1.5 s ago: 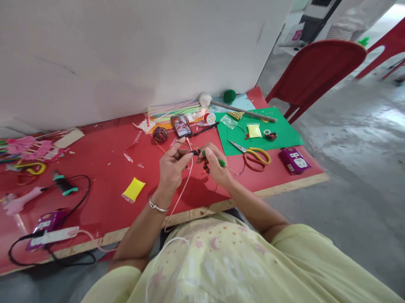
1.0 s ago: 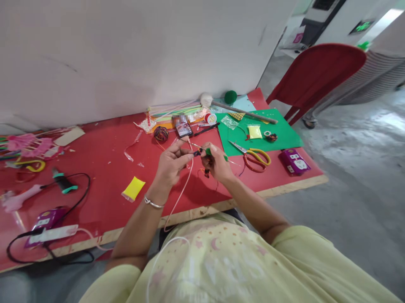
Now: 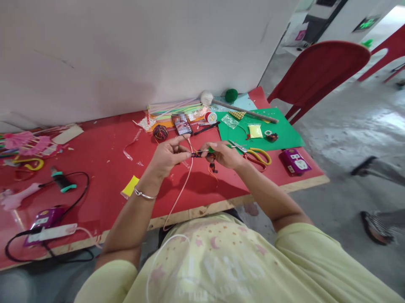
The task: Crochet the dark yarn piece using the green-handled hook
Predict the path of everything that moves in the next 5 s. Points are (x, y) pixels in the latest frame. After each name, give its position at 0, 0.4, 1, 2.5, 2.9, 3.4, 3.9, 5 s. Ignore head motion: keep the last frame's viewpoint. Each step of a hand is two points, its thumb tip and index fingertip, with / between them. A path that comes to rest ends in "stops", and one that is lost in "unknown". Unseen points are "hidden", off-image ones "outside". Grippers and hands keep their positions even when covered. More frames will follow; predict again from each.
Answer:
green-handled crochet hook: (214, 150) (213, 149) (212, 150) (208, 166) (222, 159) (213, 160) (213, 165) (225, 165)
dark crocheted yarn piece: (208, 159) (207, 159) (206, 159) (198, 155) (202, 164) (198, 153) (199, 159) (204, 165)
left hand: (192, 155)/(191, 135) (194, 154)/(192, 135) (192, 157)/(190, 137) (196, 154)/(194, 141) (191, 159)/(192, 147) (195, 153)/(190, 136) (196, 155)/(196, 142) (198, 157)/(197, 144)
right hand: (210, 144)/(205, 155) (210, 142)/(205, 154) (209, 144)/(205, 155) (199, 160)/(198, 155) (207, 159)/(201, 164) (203, 150)/(199, 157) (204, 157)/(199, 157) (214, 163)/(202, 160)

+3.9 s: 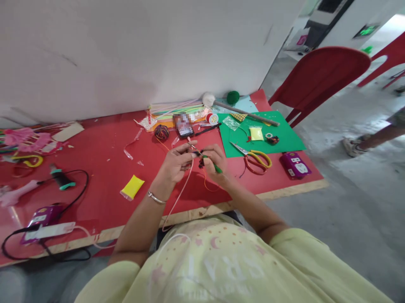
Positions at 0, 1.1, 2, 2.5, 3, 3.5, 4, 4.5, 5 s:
green-handled crochet hook: (215, 166) (227, 167) (225, 168) (223, 170) (222, 167) (222, 170) (222, 170) (224, 169) (222, 165)
right hand: (205, 158)/(200, 158) (216, 164)/(203, 161) (214, 161)/(203, 160) (212, 168)/(203, 162) (215, 160)/(204, 160) (214, 163)/(203, 160) (212, 165)/(202, 161) (214, 163)/(204, 160) (211, 155)/(204, 160)

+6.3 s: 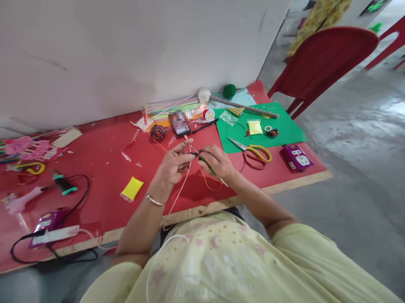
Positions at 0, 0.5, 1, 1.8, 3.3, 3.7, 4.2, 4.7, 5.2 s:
green-handled crochet hook: (209, 167) (214, 155) (210, 160) (210, 167) (217, 165) (213, 153) (208, 153) (215, 153) (210, 157)
dark crocheted yarn piece: (197, 156) (203, 169) (199, 163) (189, 167) (202, 164) (200, 166) (208, 162) (202, 159) (199, 163)
left hand: (196, 157)/(194, 141) (193, 160)/(196, 145) (195, 154)/(189, 138) (189, 161)/(191, 146) (199, 154)/(195, 142) (195, 155)/(193, 144) (191, 159)/(191, 149) (187, 153)/(187, 144) (186, 152)/(184, 144)
right hand: (200, 163)/(197, 156) (211, 151)/(204, 162) (204, 151)/(197, 160) (203, 168)/(196, 163) (206, 155)/(200, 158) (212, 139)/(202, 154) (203, 146)/(200, 156) (202, 149)/(200, 156) (197, 151)/(194, 157)

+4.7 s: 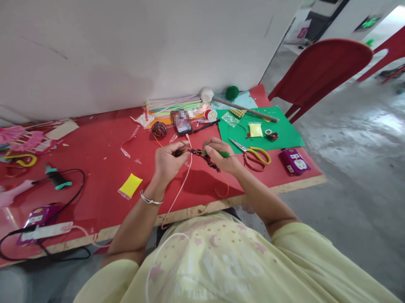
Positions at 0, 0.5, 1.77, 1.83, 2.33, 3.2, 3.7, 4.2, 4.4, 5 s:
green-handled crochet hook: (220, 153) (214, 157) (208, 167) (210, 167) (212, 152) (212, 155) (211, 161) (210, 161) (210, 160) (218, 163)
dark crocheted yarn piece: (206, 158) (203, 162) (196, 153) (196, 157) (206, 167) (195, 160) (192, 162) (192, 163) (191, 165) (185, 168)
left hand: (190, 152)/(190, 143) (190, 151)/(188, 142) (193, 153)/(191, 140) (193, 156)/(193, 143) (194, 158)/(197, 149) (197, 153)/(192, 138) (188, 157)/(188, 144) (191, 156)/(189, 144) (189, 157)/(189, 143) (186, 159)/(188, 148)
right hand: (206, 149)/(203, 156) (201, 150)/(198, 156) (198, 161)/(194, 155) (198, 163)/(195, 157) (207, 145)/(202, 158) (207, 146)/(197, 157) (207, 155)/(196, 160) (207, 152)/(193, 159) (205, 154)/(194, 160) (202, 166)/(197, 161)

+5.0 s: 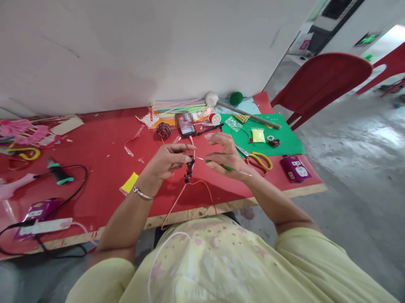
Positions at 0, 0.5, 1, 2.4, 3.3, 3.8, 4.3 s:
green-handled crochet hook: (223, 166) (224, 163) (224, 158) (221, 162) (222, 165) (226, 163) (222, 159)
dark crocheted yarn piece: (190, 168) (192, 168) (191, 169) (198, 165) (193, 170) (197, 164) (200, 164)
left hand: (192, 160)/(194, 149) (192, 160)/(195, 149) (193, 160)/(196, 151) (197, 156)/(196, 144) (193, 157)/(195, 146) (198, 159)/(198, 145) (200, 155)/(198, 144)
right hand: (207, 168)/(203, 163) (209, 163)/(203, 162) (215, 153)/(208, 164) (213, 155)/(204, 160) (210, 168)/(204, 161) (216, 159)/(206, 160) (216, 150)/(206, 145)

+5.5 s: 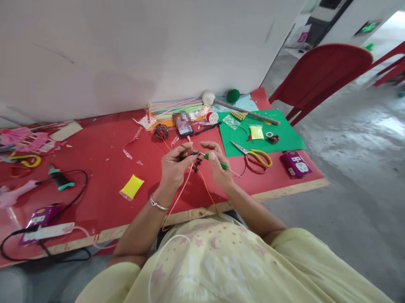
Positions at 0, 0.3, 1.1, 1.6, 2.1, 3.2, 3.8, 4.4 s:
green-handled crochet hook: (216, 162) (213, 162) (214, 155) (211, 152) (210, 149) (212, 149) (209, 163) (211, 154)
dark crocheted yarn piece: (197, 162) (203, 167) (203, 161) (211, 161) (211, 159) (210, 159) (195, 159) (209, 168)
left hand: (197, 155)/(191, 143) (197, 154)/(184, 134) (196, 155)/(190, 136) (193, 159)/(190, 139) (193, 159)/(189, 139) (191, 157)/(185, 138) (190, 156)/(188, 138) (194, 157)/(193, 140)
right hand: (211, 154)/(200, 159) (208, 153)/(200, 160) (210, 145)/(200, 157) (203, 147)/(205, 156) (202, 143)/(200, 155) (202, 144)/(199, 155) (194, 160)/(191, 156) (205, 143)/(198, 158)

